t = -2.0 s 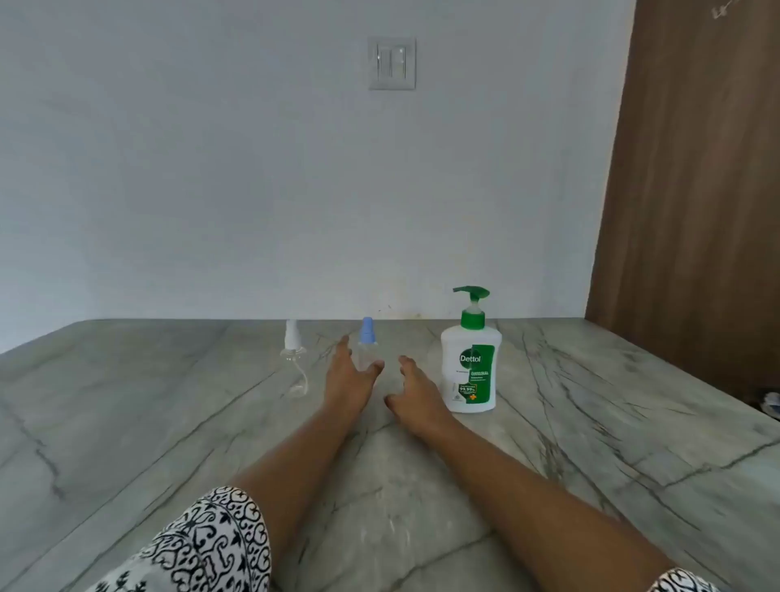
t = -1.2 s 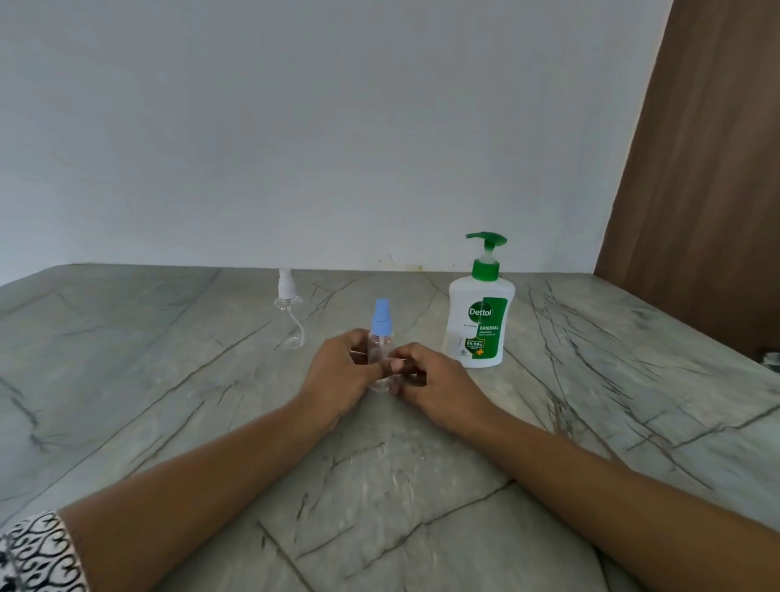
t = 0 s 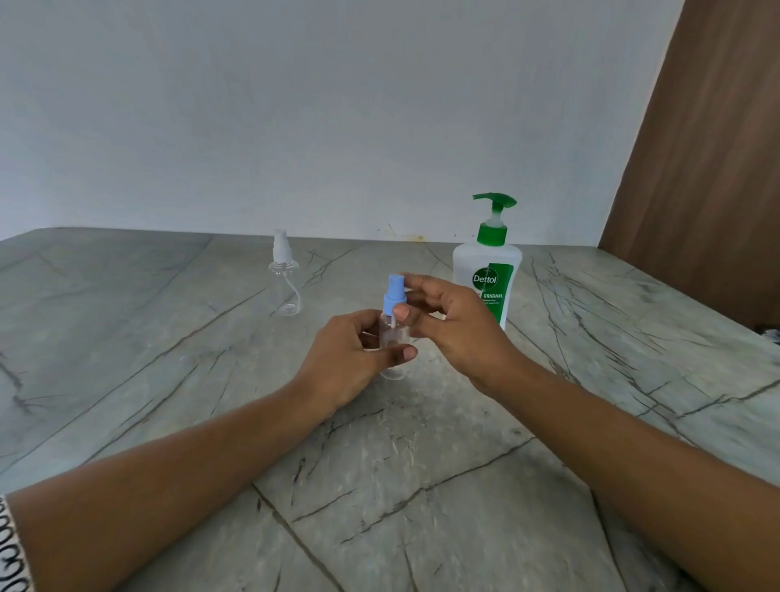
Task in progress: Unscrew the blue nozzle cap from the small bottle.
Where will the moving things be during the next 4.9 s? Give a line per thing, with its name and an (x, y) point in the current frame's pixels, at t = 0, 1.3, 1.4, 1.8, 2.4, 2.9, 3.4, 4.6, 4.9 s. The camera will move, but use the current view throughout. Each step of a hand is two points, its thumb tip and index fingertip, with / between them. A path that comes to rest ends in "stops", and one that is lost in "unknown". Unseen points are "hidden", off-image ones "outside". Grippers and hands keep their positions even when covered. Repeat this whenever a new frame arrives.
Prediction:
blue spray nozzle cap with dip tube: (395, 295) (403, 295) (403, 294) (400, 295) (403, 293) (426, 230) (484, 310) (539, 366) (544, 364)
right hand: (390, 308)/(388, 275) (389, 313)/(388, 283) (379, 310)/(397, 270) (390, 310)/(404, 282) (391, 312)/(397, 284) (416, 251)/(425, 222) (483, 328)/(484, 324) (525, 325)/(540, 341) (526, 365)/(538, 364)

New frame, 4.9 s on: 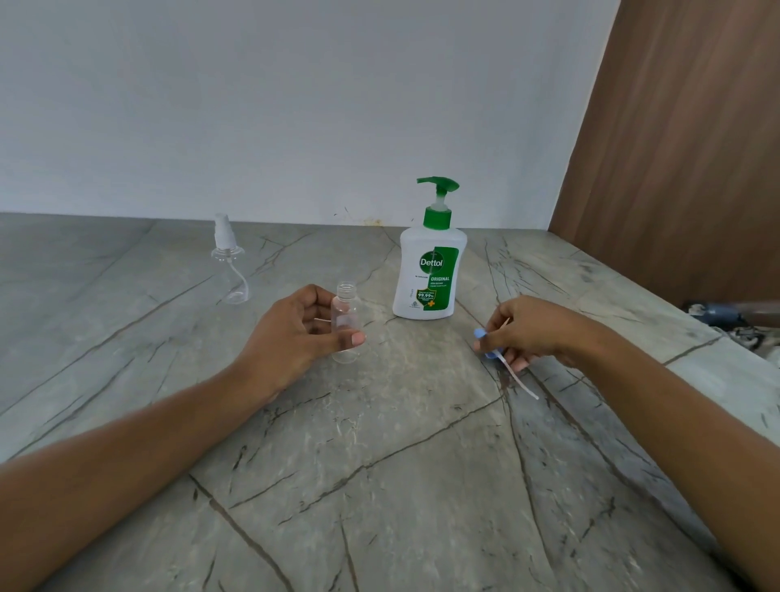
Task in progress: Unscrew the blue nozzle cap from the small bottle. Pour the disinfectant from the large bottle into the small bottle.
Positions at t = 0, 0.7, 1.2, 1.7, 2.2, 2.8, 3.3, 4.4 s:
small clear plastic bottle: (347, 326) (347, 325) (343, 305) (341, 300) (345, 307) (347, 316) (351, 317) (360, 299)
blue spray nozzle cap with dip tube: (485, 342) (492, 331) (492, 331) (539, 330) (567, 329) (507, 304) (510, 338) (538, 345)
white and green Dettol pump bottle: (430, 261) (430, 261) (431, 274) (441, 337) (448, 339) stops
left hand: (368, 339)/(349, 311) (367, 338)/(349, 311) (365, 322)/(345, 296) (363, 317)/(348, 284) (369, 329)/(356, 293) (380, 341)/(356, 303) (376, 344)/(360, 303) (381, 330)/(370, 284)
right hand: (471, 343)/(483, 342) (457, 242)/(470, 220) (426, 268)/(424, 237) (441, 334)/(418, 285) (530, 320)/(540, 304) (504, 282)/(508, 281) (509, 351)/(515, 320) (539, 196)/(525, 174)

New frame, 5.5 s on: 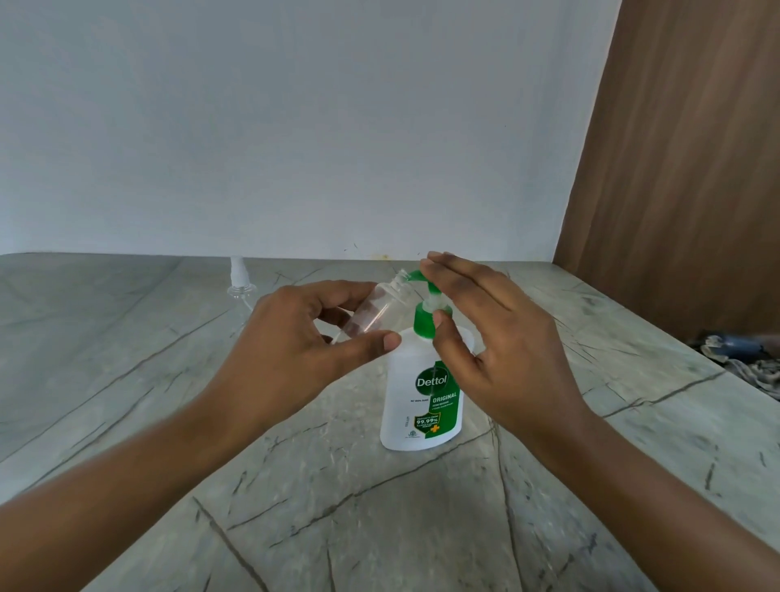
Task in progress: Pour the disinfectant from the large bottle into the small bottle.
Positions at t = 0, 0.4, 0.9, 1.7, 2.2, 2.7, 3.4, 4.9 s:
small clear plastic bottle: (375, 312) (377, 316) (375, 328) (376, 312) (376, 319) (376, 317) (379, 313) (375, 331)
left hand: (403, 335)/(392, 286) (403, 337)/(392, 285) (403, 350)/(393, 299) (405, 336)/(392, 283) (403, 344)/(393, 289) (403, 344)/(394, 290) (406, 337)/(395, 290) (411, 357)/(389, 299)
right hand: (440, 306)/(431, 257) (446, 317)/(438, 264) (447, 327)/(434, 280) (407, 335)/(431, 267) (395, 341)/(429, 272) (401, 340)/(427, 275) (402, 328)/(426, 265) (410, 343)/(422, 285)

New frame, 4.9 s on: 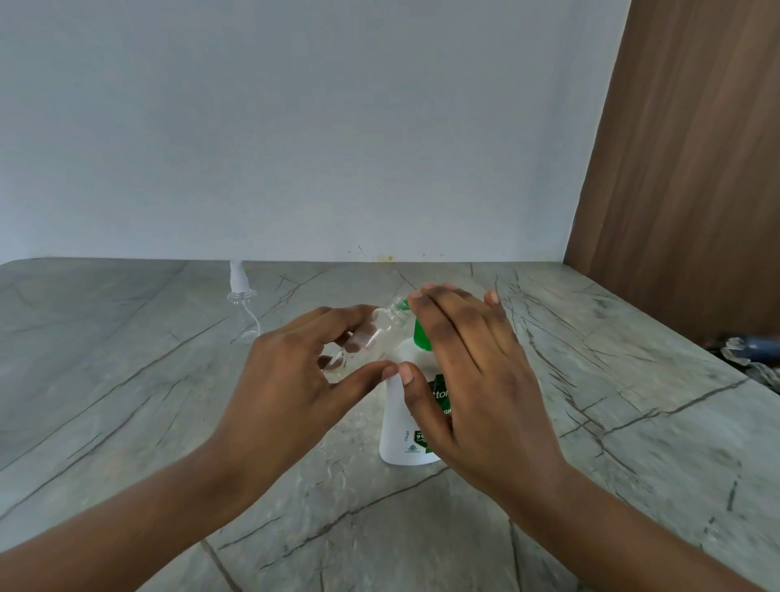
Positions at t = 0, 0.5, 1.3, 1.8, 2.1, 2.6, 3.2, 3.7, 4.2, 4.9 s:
small clear plastic bottle: (368, 339) (369, 319) (369, 331) (369, 320) (369, 336) (367, 328) (367, 336) (365, 344) (369, 328) (365, 342)
left hand: (406, 368)/(384, 305) (403, 351)/(383, 285) (400, 359)/(382, 298) (402, 346)/(383, 286) (401, 357)/(385, 300) (397, 356)/(384, 293) (382, 368)/(384, 294) (391, 367)/(387, 299) (392, 355)/(383, 284) (389, 367)/(382, 298)
right hand: (406, 352)/(418, 289) (406, 334)/(422, 266) (409, 347)/(421, 279) (410, 334)/(425, 266) (414, 348)/(420, 289) (412, 342)/(423, 276) (415, 346)/(419, 281) (421, 361)/(421, 289) (407, 344)/(428, 269) (408, 353)/(426, 280)

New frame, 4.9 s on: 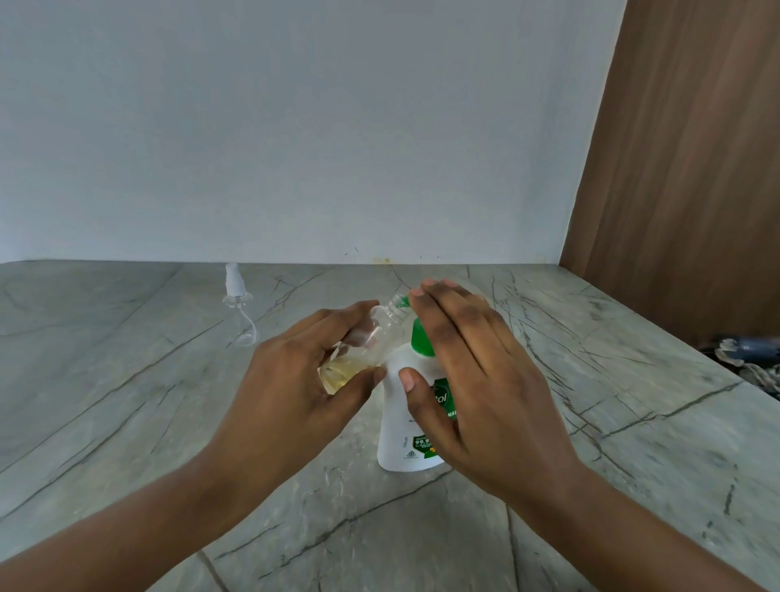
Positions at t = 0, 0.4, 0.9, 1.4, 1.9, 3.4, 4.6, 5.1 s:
left hand: (387, 370)/(380, 301) (388, 356)/(380, 286) (391, 369)/(377, 304) (395, 357)/(383, 290) (397, 355)/(379, 291) (393, 368)/(378, 301) (388, 369)/(375, 303) (395, 357)/(379, 290)
right hand: (406, 356)/(423, 283) (410, 339)/(425, 269) (405, 352)/(417, 286) (406, 338)/(419, 278) (411, 332)/(419, 278) (410, 353)/(417, 291) (404, 352)/(417, 287) (410, 336)/(421, 277)

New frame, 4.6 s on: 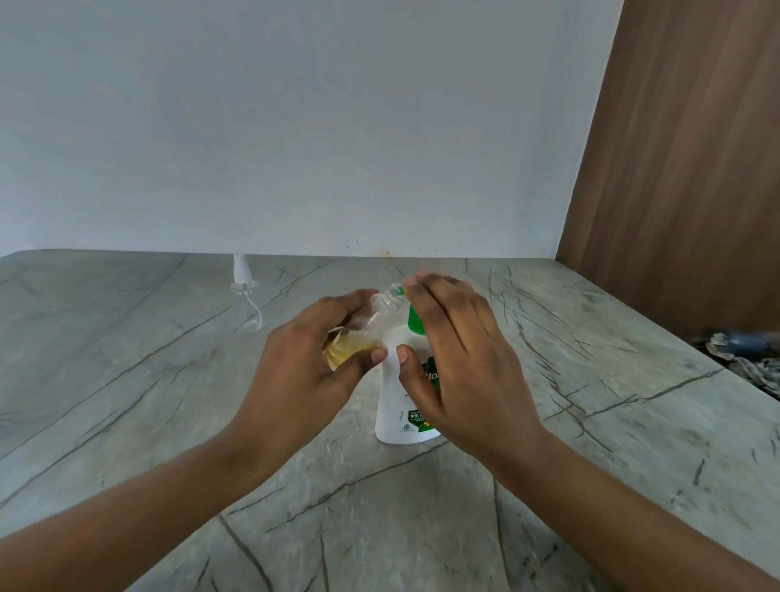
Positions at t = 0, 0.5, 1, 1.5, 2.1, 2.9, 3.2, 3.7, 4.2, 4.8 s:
right hand: (404, 333)/(416, 274) (409, 318)/(420, 266) (407, 315)/(422, 262) (400, 336)/(416, 282) (402, 318)/(415, 270) (403, 324)/(413, 280) (412, 318)/(417, 277) (418, 319)/(420, 262) (410, 333)/(416, 272) (416, 320)/(417, 266)

